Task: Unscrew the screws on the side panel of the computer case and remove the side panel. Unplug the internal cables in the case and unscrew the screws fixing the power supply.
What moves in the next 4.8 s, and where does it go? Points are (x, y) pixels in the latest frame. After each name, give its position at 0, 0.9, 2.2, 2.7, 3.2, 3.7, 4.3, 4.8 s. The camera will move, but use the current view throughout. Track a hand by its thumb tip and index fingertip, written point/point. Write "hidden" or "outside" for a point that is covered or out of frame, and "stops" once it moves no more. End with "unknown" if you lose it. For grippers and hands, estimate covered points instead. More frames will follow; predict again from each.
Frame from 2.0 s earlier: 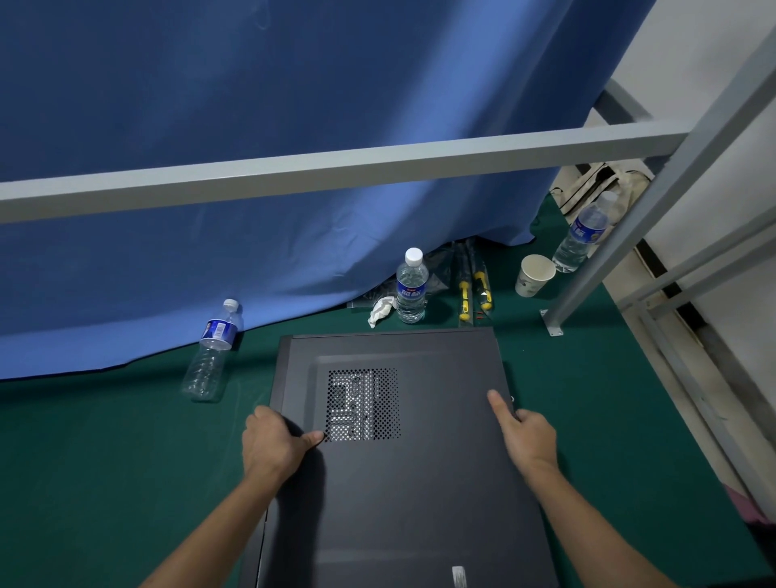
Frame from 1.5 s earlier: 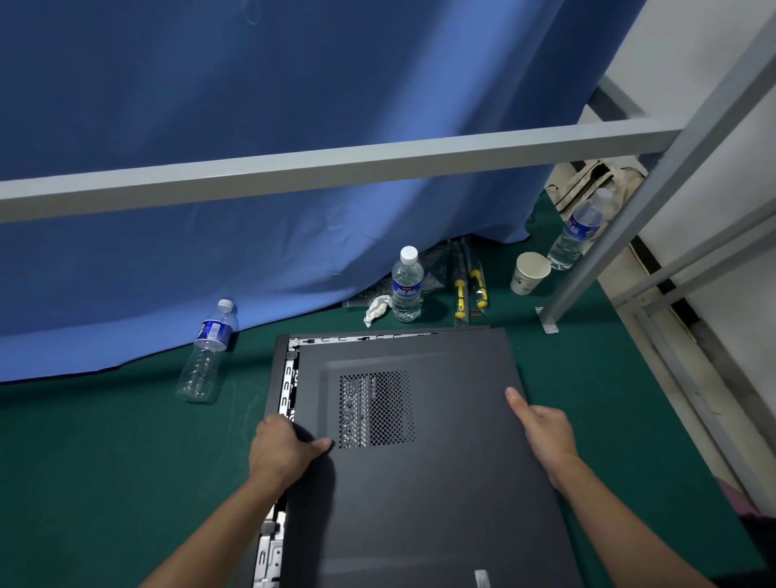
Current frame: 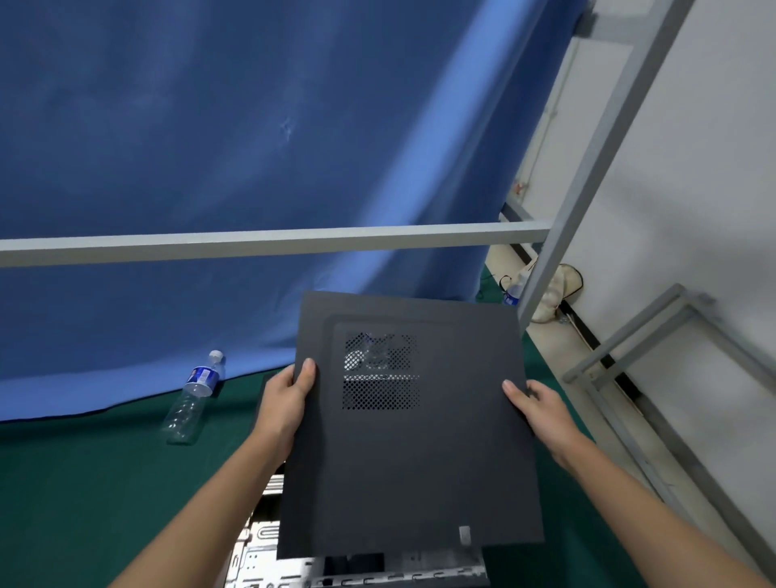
computer case side panel with vent: (412, 418) (578, 413) (613, 513) (598, 483) (571, 458) (549, 466) (539, 464) (562, 475)
left hand: (313, 359)/(327, 370) (453, 306)/(447, 320) (654, 427)/(608, 388) (554, 413)/(559, 394) (495, 386)/(481, 355) (449, 484)/(434, 444) (463, 491)/(435, 475) (466, 485)/(440, 497)
right hand: (504, 381)/(502, 387) (617, 370)/(642, 370) (662, 464)/(626, 442) (578, 496)/(574, 448) (577, 418)/(576, 406) (542, 446)/(537, 426) (506, 465)/(501, 445) (506, 490)/(506, 474)

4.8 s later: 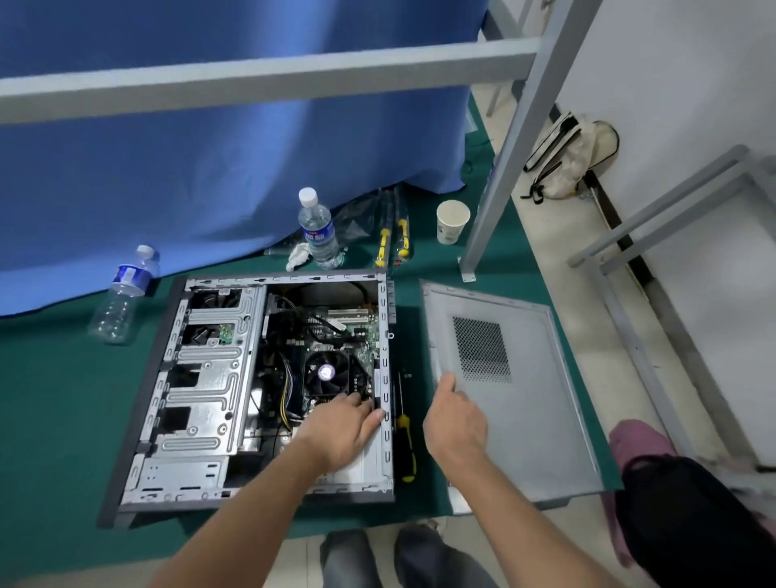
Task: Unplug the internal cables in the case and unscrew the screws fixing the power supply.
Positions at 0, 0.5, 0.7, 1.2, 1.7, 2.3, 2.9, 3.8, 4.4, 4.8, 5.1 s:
computer case side panel with vent: (509, 390) (534, 401) (524, 408) (516, 405) stops
left hand: (384, 408)/(369, 410) (383, 411)/(362, 433) (383, 410)/(361, 433) (382, 411)/(360, 432) (381, 408)/(363, 432) (217, 377)/(208, 352) (198, 406)/(195, 390) (200, 406)/(195, 389) (294, 424)/(294, 430) (289, 443)/(303, 432) (301, 428)/(312, 430)
right hand: (440, 407)/(442, 391) (447, 410)/(458, 408) (435, 432)/(440, 422) (436, 430)/(432, 415) (408, 407)/(407, 400) (370, 373)/(390, 363) (360, 372)/(399, 364) (370, 378)/(397, 371) stops

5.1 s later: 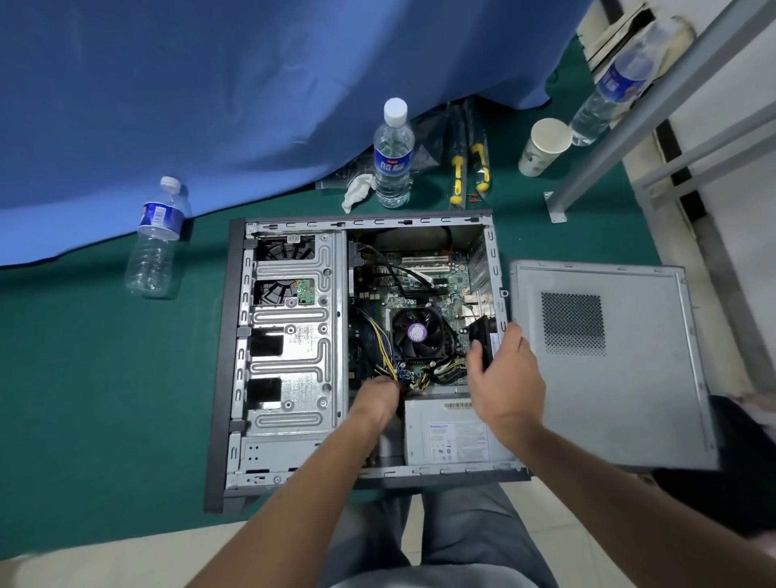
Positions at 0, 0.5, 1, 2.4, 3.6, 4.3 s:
left hand: (393, 391)/(400, 390) (402, 388)/(411, 399) (391, 389)/(401, 387) (437, 389)/(434, 377) (427, 387)/(435, 379) (392, 360)/(374, 341)

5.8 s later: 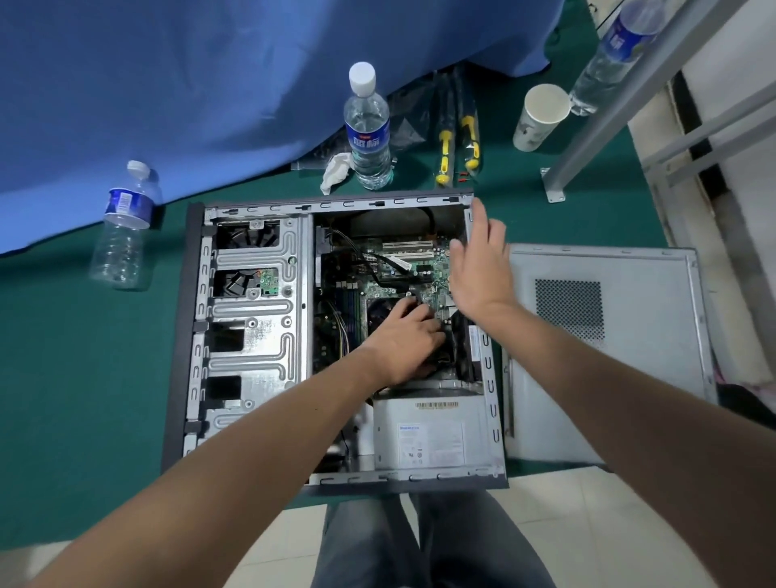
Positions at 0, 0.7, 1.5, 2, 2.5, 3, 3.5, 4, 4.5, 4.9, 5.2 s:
left hand: (433, 361)/(435, 340) (424, 351)/(419, 359) (428, 346)/(423, 355) (425, 354)/(424, 363) (428, 356)/(420, 352) (425, 346)/(426, 357) (422, 347)/(422, 355) (424, 346)/(425, 355) (424, 350)/(426, 357) (428, 354)/(428, 358) (425, 345)/(428, 354)

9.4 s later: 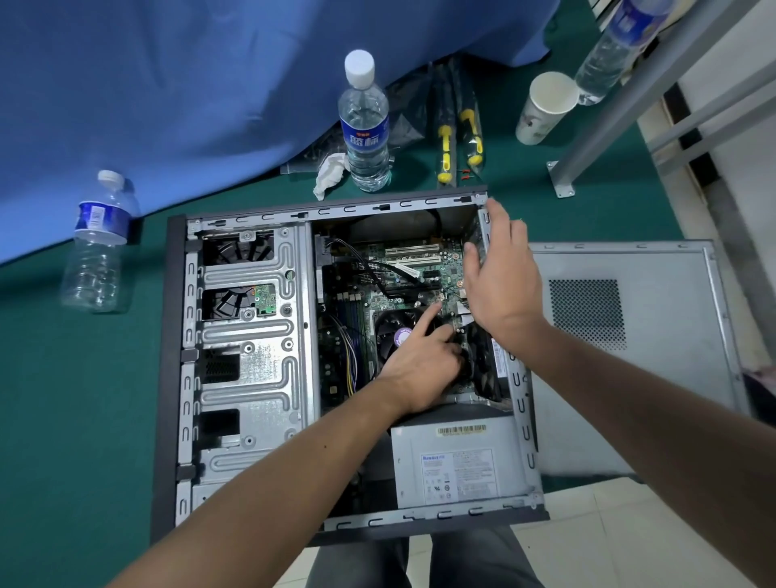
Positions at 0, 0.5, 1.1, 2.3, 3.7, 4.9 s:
left hand: (438, 377)/(435, 374) (437, 374)/(436, 374) (452, 375)/(448, 373) (286, 275)/(272, 240) stops
right hand: (474, 240)/(491, 199) (472, 239)/(491, 198) (472, 241)/(492, 198) (462, 258)/(473, 211) (349, 316)/(343, 322) (351, 315)/(350, 324)

